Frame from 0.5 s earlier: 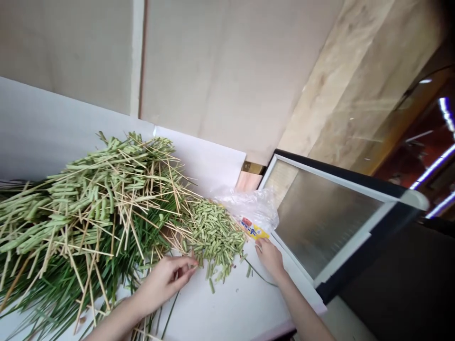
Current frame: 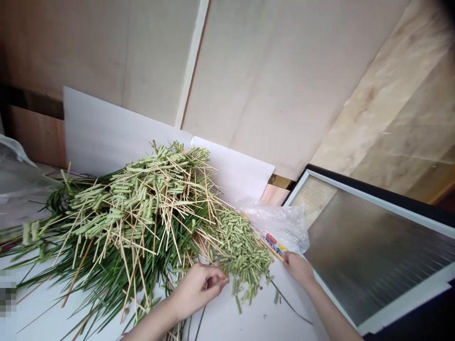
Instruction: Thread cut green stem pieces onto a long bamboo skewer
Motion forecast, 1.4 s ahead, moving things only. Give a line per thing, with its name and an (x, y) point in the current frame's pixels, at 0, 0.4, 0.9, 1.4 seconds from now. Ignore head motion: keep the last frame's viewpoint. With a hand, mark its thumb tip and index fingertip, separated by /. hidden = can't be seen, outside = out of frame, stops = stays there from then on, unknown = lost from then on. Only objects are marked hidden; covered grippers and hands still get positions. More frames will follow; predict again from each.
long bamboo skewer: hidden (299, 261) (294, 304) (242, 290)
left hand: (225, 282)/(226, 292) (225, 284)/(224, 294) (233, 297)/(233, 291) (236, 327)/(233, 311)
right hand: (283, 260)/(286, 263) (319, 275)/(316, 278) (321, 305)/(322, 304) (251, 269)/(256, 279)

